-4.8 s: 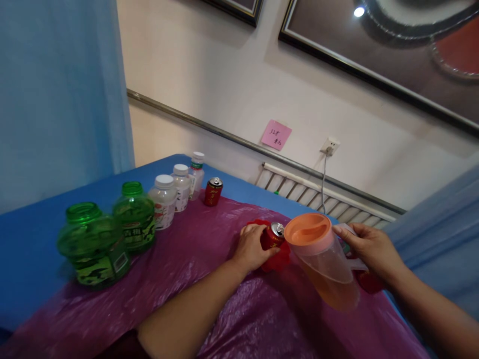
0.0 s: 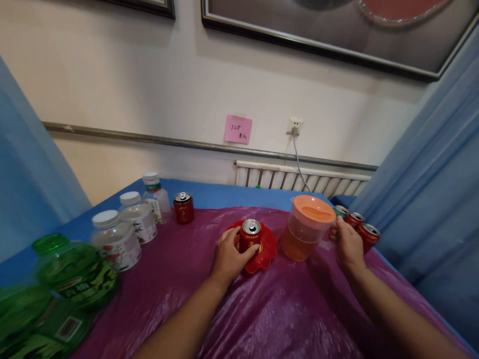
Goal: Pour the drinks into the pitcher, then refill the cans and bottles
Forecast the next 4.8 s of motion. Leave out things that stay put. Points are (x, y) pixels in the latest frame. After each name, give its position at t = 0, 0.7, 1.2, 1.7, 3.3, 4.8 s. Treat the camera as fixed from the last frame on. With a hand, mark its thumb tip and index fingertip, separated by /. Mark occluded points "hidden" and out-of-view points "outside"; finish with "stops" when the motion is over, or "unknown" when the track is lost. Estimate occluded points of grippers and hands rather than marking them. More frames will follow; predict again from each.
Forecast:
red can with gold lettering: (250, 236) (260, 242) (295, 245) (395, 254) (389, 257) (389, 257)
left hand: (254, 245)/(245, 228) (260, 253)/(252, 232) (264, 257)/(254, 224) (255, 237)/(250, 220) (220, 219)/(212, 209) (193, 204)/(175, 202)
right hand: (336, 217)/(333, 225) (256, 254)/(266, 230) (283, 256)/(294, 235) (385, 249)/(401, 247) outside outside

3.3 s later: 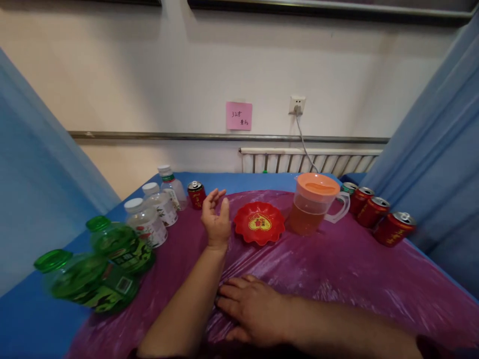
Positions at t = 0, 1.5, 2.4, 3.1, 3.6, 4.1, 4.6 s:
red can with black top band: (197, 194) (193, 191) (250, 209) (254, 215) (252, 213) stops
left hand: (226, 199)/(218, 191) (203, 191)/(187, 190) (266, 213)/(248, 200) (261, 226)/(247, 203) (258, 223)/(245, 204) stops
right hand: (226, 345)/(214, 308) (223, 335)/(225, 329) (250, 307)/(242, 300) (250, 224)/(258, 205) (290, 220)/(292, 204) (336, 194)/(332, 201) (343, 183)/(347, 197)

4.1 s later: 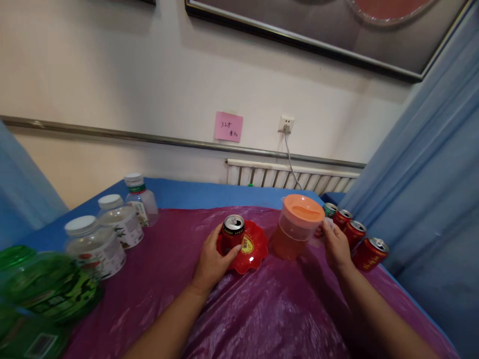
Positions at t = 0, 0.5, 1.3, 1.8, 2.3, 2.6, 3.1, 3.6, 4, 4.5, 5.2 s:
clear pitcher with orange lid: (297, 226) (302, 221) (292, 246) (292, 246) (292, 244) stops
red can with black top band: (232, 233) (234, 235) (242, 242) stops
left hand: (238, 245)/(226, 223) (239, 246)/(227, 225) (245, 257)/(238, 233) (246, 261)/(240, 234) stops
right hand: (324, 221)/(319, 227) (332, 211)/(334, 225) (304, 220)/(317, 233) (301, 222)/(310, 232) (301, 222)/(311, 232) (300, 221)/(313, 232) (299, 222)/(312, 231) (297, 221)/(312, 232) (297, 222)/(310, 230) stops

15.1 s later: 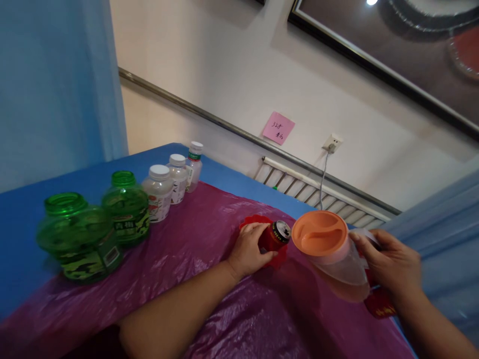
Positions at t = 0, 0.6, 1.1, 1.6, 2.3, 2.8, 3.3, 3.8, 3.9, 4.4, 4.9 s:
clear pitcher with orange lid: (331, 254) (331, 254) (329, 254) (329, 254) (327, 244) (327, 241) (338, 238) stops
red can with black top band: (276, 237) (276, 237) (276, 237) (276, 237) (272, 233) (265, 228) (266, 228) (285, 248) (285, 247) (391, 308) (406, 321)
left hand: (274, 255)/(272, 226) (273, 255)/(272, 226) (274, 255)/(272, 226) (274, 255)/(271, 226) (272, 246)/(268, 222) (268, 238)/(263, 215) (271, 239)/(262, 215) (281, 260)/(281, 230) (282, 262)/(283, 231) (280, 246)/(278, 222) (278, 241)/(274, 222)
right hand: (353, 233)/(362, 249) (353, 232)/(360, 248) (352, 232)/(359, 248) (351, 232)/(357, 248) (363, 234)/(359, 249) (365, 245)/(354, 255) (360, 269)/(368, 264) (282, 259)/(295, 236) (281, 257)/(294, 235) (383, 307)/(396, 303) (401, 313)/(414, 321)

